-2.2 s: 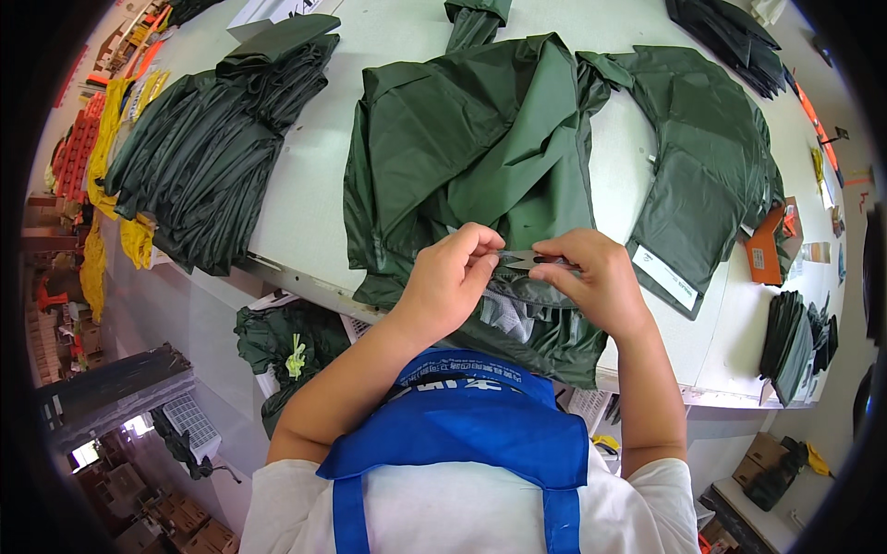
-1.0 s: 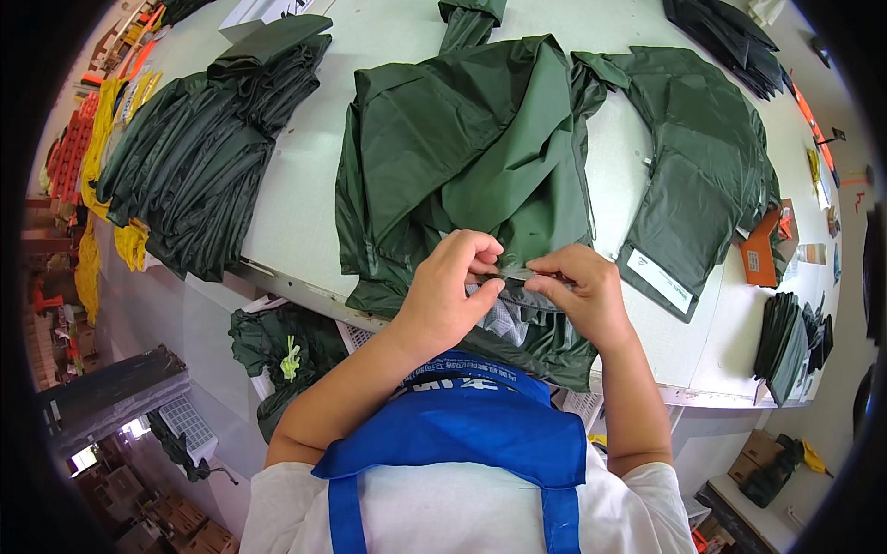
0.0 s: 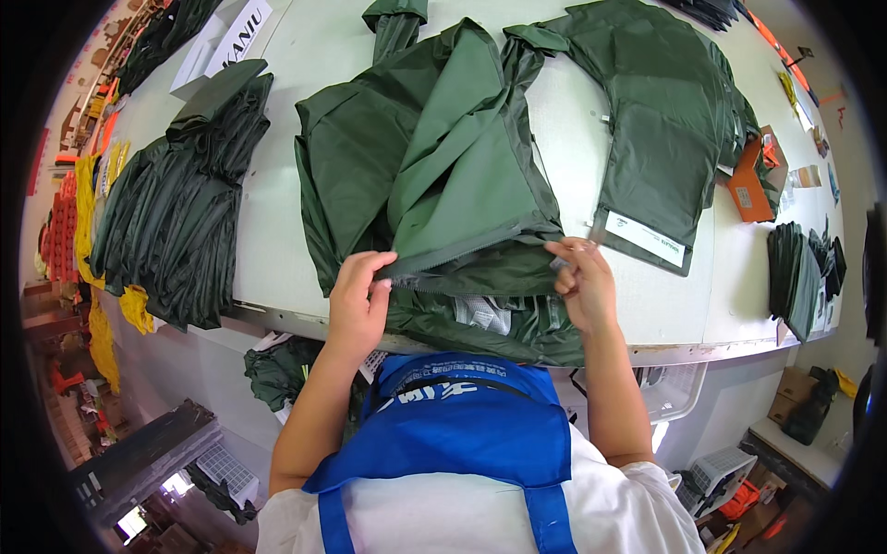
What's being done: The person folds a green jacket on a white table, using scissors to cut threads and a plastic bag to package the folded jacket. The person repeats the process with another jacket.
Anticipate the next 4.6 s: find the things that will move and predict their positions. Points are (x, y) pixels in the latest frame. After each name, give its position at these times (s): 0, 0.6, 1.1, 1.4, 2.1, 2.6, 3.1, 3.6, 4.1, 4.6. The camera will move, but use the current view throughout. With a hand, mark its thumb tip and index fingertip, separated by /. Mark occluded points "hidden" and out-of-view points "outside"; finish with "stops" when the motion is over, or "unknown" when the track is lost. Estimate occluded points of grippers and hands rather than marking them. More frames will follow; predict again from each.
green jacket: (437, 173) (461, 173) (389, 192) (362, 204) (371, 216) (366, 209) (369, 207) (367, 206) (350, 224) (358, 228)
small thread scissors: (561, 262) (492, 275) (400, 292) (385, 297) (426, 297) (427, 180) (422, 183) (481, 154) (411, 357) (402, 378)
left hand: (386, 282)/(392, 256) (347, 213)/(341, 210) (271, 219)/(305, 200) (259, 228)/(290, 206) (276, 253)/(311, 229) (268, 263)/(302, 233) (270, 273)/(302, 247) (267, 270)/(298, 243) (265, 233)/(319, 207) (271, 233)/(324, 209)
right hand: (578, 242)/(565, 240) (663, 150)/(675, 136) (365, 317)/(361, 273) (364, 325)/(368, 268) (384, 309)/(380, 300) (439, 194)/(438, 161) (429, 199)/(426, 162) (449, 187)/(469, 140) (418, 372)/(402, 330) (412, 394)/(395, 358)

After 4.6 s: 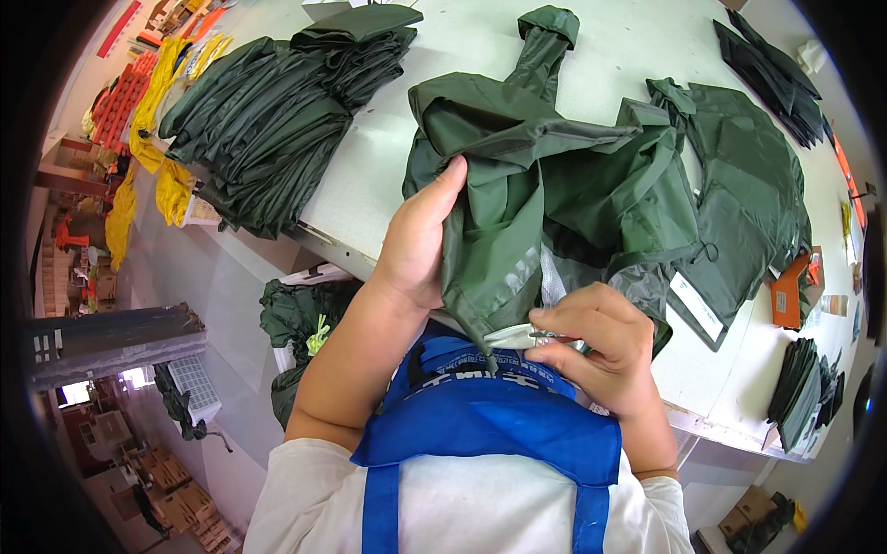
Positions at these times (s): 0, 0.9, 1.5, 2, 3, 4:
green jacket: (543, 191) (574, 181) (575, 184) (580, 188) (581, 189) (586, 193)
small thread scissors: (532, 337) (591, 292) (655, 300) (614, 293) (620, 302) (625, 309)
left hand: (457, 157)/(514, 162) (543, 286)/(552, 241) (551, 265)/(557, 243) (544, 264)/(553, 240) (546, 256)/(556, 236) (536, 241)/(548, 220)
right hand: (530, 355)/(538, 315) (569, 291)/(571, 277) (629, 300)/(628, 258) (586, 318)/(618, 259) (595, 324)/(625, 267) (577, 341)/(608, 286)

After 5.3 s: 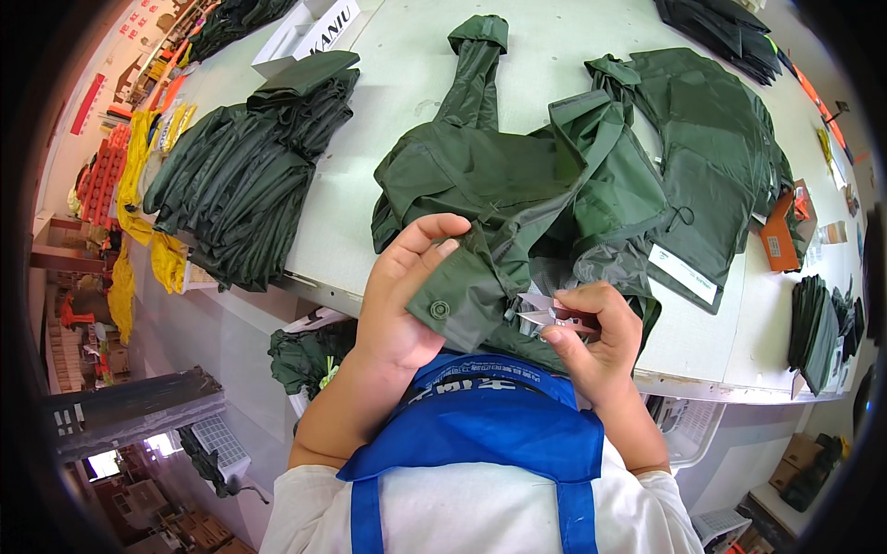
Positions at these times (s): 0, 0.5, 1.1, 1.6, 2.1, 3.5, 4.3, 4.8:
green jacket: (513, 191) (513, 190) (507, 189) (506, 190) (490, 185) (516, 197) (516, 178) (496, 176)
small thread scissors: (553, 313) (548, 313) (574, 305) (567, 276) (561, 282) (559, 324) (555, 200) (592, 257)
left hand: (446, 247)/(460, 225) (445, 250)/(458, 224) (459, 271)/(465, 241) (479, 297)/(478, 260) (501, 305)/(501, 278) (498, 329)/(501, 331) (495, 314)/(503, 314) (434, 248)/(430, 244)
right hand: (535, 333)/(560, 299) (529, 332)/(555, 298) (544, 334)/(577, 294) (543, 311)/(566, 253) (527, 295)/(538, 287) (553, 343)/(550, 312) (560, 217)/(542, 212) (566, 260)/(554, 258)

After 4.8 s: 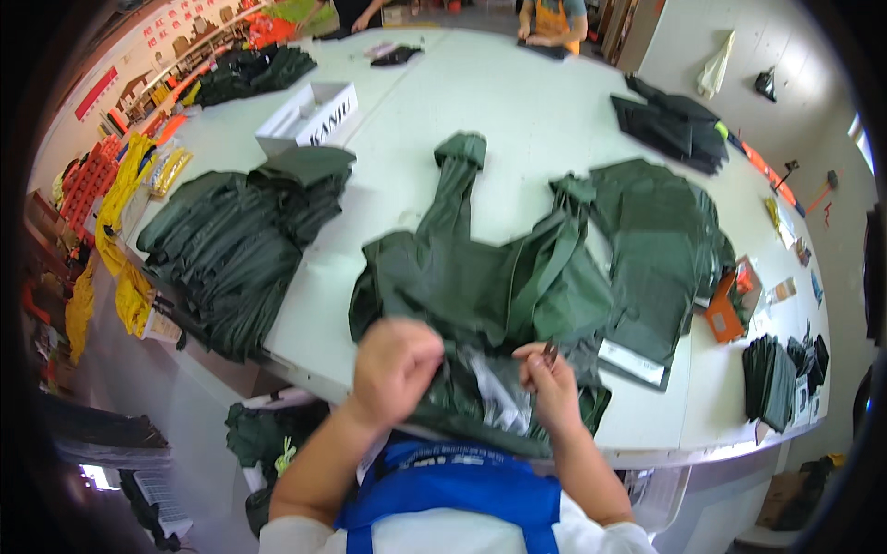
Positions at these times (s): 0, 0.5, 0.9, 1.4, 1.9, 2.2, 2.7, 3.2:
green jacket: (482, 294) (470, 302) (467, 309) (475, 288) (479, 294) (470, 291) stops
small thread scissors: (550, 355) (500, 402) (471, 427) (446, 415) (458, 414) (472, 409) (548, 378) (560, 346)
left hand: (430, 345)/(430, 342) (343, 298)/(324, 290) (385, 382)/(376, 382) (410, 391)/(405, 390) (444, 373)/(448, 370) (441, 364)/(449, 362) (424, 367)/(422, 349) (471, 390)/(482, 388)
right hand: (529, 358)/(519, 356) (480, 444)/(484, 421) (476, 430)/(470, 416) (443, 424)/(438, 405) (443, 419)/(460, 396) (462, 409)/(470, 399) (521, 398)/(522, 384) (533, 366)/(547, 364)

